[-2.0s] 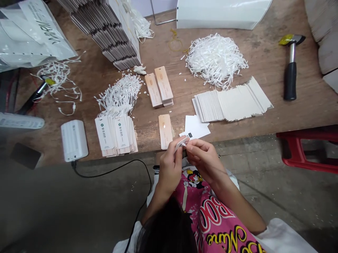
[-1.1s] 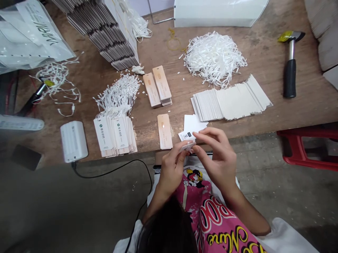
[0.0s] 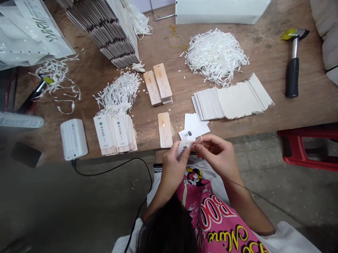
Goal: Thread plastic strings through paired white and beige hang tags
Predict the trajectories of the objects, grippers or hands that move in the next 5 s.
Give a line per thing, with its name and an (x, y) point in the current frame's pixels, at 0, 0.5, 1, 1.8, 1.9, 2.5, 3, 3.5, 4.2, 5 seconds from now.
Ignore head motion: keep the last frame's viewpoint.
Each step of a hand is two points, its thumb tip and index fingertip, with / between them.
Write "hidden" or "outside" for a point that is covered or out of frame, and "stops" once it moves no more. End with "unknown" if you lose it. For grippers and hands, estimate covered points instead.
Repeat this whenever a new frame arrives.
paired white and beige hang tags: (184, 148) (184, 148) (183, 148) (183, 150) (184, 150) (187, 151) (188, 154) (189, 154) (192, 158) (196, 159)
white plastic string: (198, 141) (195, 142) (193, 143) (193, 144) (194, 145) (197, 144) (197, 146) (199, 151) (215, 153) (210, 141)
left hand: (190, 147)/(188, 148) (187, 149)/(186, 149) (186, 149)/(185, 147) (185, 150)/(185, 148) (186, 150)/(186, 148) (193, 152)/(191, 150) (193, 153)/(191, 150) (196, 155)/(190, 145) (203, 162)/(195, 153) (198, 163)/(201, 157)
right hand: (195, 145)/(195, 144) (192, 147)/(189, 148) (191, 147)/(189, 149) (190, 148)/(190, 149) (191, 148)/(191, 148) (198, 149)/(198, 151) (197, 152)/(198, 155) (199, 156)/(199, 159) (225, 150)/(227, 154) (218, 136)/(220, 137)

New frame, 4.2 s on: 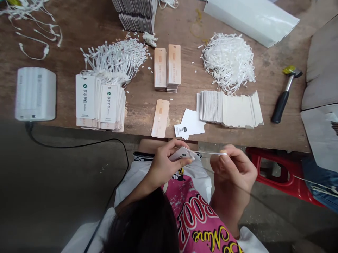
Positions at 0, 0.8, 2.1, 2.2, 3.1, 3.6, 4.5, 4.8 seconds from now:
white plastic string: (209, 153) (207, 141) (199, 151) (198, 151) (197, 154) (190, 152) (192, 153) (189, 151)
left hand: (193, 160)/(186, 150) (189, 160)/(192, 154) (186, 160)/(188, 147) (187, 161)/(187, 148) (188, 161)/(185, 147) (192, 162)/(179, 147) (196, 162)/(180, 150) (191, 160)/(183, 153)
right hand: (221, 152)/(221, 156) (216, 137)/(217, 139) (191, 160)/(190, 162) (191, 161)/(191, 162) (192, 161)/(193, 161) (192, 165)/(190, 161) (192, 159)/(192, 161) (196, 156)/(190, 153)

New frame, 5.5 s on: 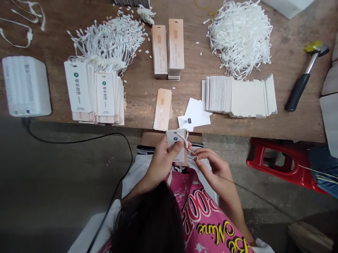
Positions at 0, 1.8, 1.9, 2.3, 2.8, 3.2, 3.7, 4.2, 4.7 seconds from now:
paired white and beige hang tags: (176, 145) (78, 91) (77, 89) (76, 88) (77, 79) (76, 89) stops
white plastic string: (186, 143) outside outside (60, 38) hidden hidden hidden hidden hidden
white printed hang tag: (192, 120) (192, 120) (192, 120) (192, 120) (192, 120) (190, 122) (191, 120) (201, 117) (194, 115)
left hand: (182, 141)/(184, 138) (69, 96)/(62, 82) (67, 95)/(60, 81) (91, 94)/(47, 70) (93, 81)/(42, 40) (83, 76)/(14, 21) (163, 109)/(157, 99) (160, 106)/(157, 97) (158, 104)/(154, 97)

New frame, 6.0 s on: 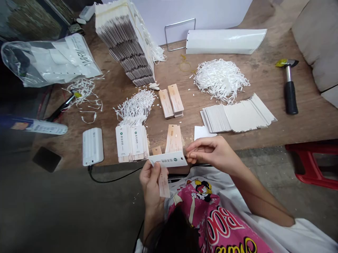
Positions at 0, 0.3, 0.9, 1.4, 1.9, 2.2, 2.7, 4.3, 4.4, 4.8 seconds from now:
white printed hang tag: (168, 160) (171, 160) (185, 151) (176, 171) (175, 176) (170, 171) (172, 151) (165, 156) (164, 152) (179, 153)
beige hang tag: (163, 179) (169, 181) (185, 175) (175, 153) (178, 196) (177, 189) hidden hidden hidden hidden
white plastic string: hidden hidden hidden hidden hidden (219, 61) (293, 51) (220, 161) (224, 155) (188, 157)
left hand: (158, 161)/(159, 162) (163, 163)/(161, 160) (179, 159)/(178, 154) (176, 160)/(177, 160) (174, 161)/(168, 155) (168, 160)/(160, 156) (179, 147)/(178, 138) (174, 158)/(178, 150) (172, 154)/(177, 148) (181, 155)/(174, 144)
right hand: (190, 156)/(189, 152) (159, 100)/(145, 88) (199, 144)/(200, 144) (193, 128)/(196, 134) (206, 92)/(202, 96) (216, 60)/(213, 62) unknown

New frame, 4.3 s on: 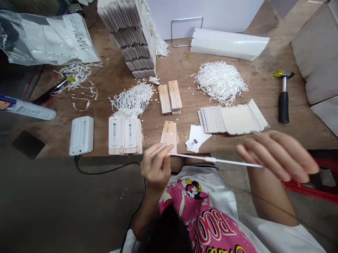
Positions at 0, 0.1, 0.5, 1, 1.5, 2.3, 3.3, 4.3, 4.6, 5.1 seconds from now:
white printed hang tag: (158, 150) (157, 147) (173, 150) (182, 154) (184, 159) (183, 159) (185, 159) (190, 161) (196, 166) (201, 169)
white plastic string: (212, 160) (218, 154) (181, 154) (187, 146) (190, 156) (193, 158) (196, 156) (203, 158) (205, 163) (208, 168)
left hand: (167, 153)/(172, 146) (166, 150)/(171, 144) (175, 151)/(169, 140) (182, 156)/(184, 150) (190, 161)/(192, 155) (188, 155)/(187, 153) (191, 158)/(190, 156) (194, 165)/(188, 154) (199, 169)/(199, 157) (202, 172)/(204, 162)
right hand: (302, 163)/(262, 151) (307, 152)/(265, 143) (183, 153)/(186, 153) (184, 150)/(186, 154) (192, 155)/(193, 151) (194, 160)/(193, 157) (196, 160)/(197, 160) (198, 162)/(199, 161) (202, 164)/(205, 165) (206, 171)/(210, 166)

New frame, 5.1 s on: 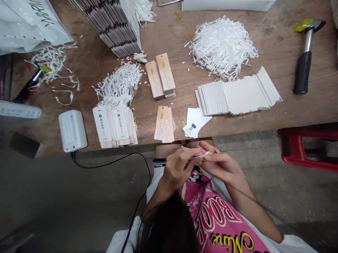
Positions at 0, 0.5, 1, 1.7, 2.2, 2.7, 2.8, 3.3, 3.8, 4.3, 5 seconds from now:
white printed hang tag: (200, 155) (179, 145) (174, 152) (102, 142) (102, 123) stops
white plastic string: (208, 153) (186, 145) (214, 139) (87, 81) (80, 66) (85, 91) hidden hidden hidden hidden hidden
white printed hang tag: (195, 125) (195, 125) (195, 125) (195, 125) (195, 125) (195, 125) (195, 125) (194, 129) (206, 122) (186, 135) (176, 131)
beige hang tag: (164, 124) (164, 124) (164, 124) (164, 124) (164, 124) (164, 124) (164, 124) (164, 125) (164, 124) (175, 129) (185, 141)
left hand: (201, 159)/(201, 149) (187, 143)/(180, 135) (178, 151)/(177, 147) (98, 146)/(86, 139) (95, 129)/(89, 121) (120, 130)/(116, 123) (148, 126)/(146, 119) (160, 120)/(158, 114) (158, 121)/(157, 117) (181, 134)/(172, 118) (171, 133)/(158, 126)
right hand: (205, 157)/(210, 152) (187, 156)/(184, 157) (253, 141)/(239, 152) (65, 42)/(54, 36) (64, 45)/(44, 35) unknown

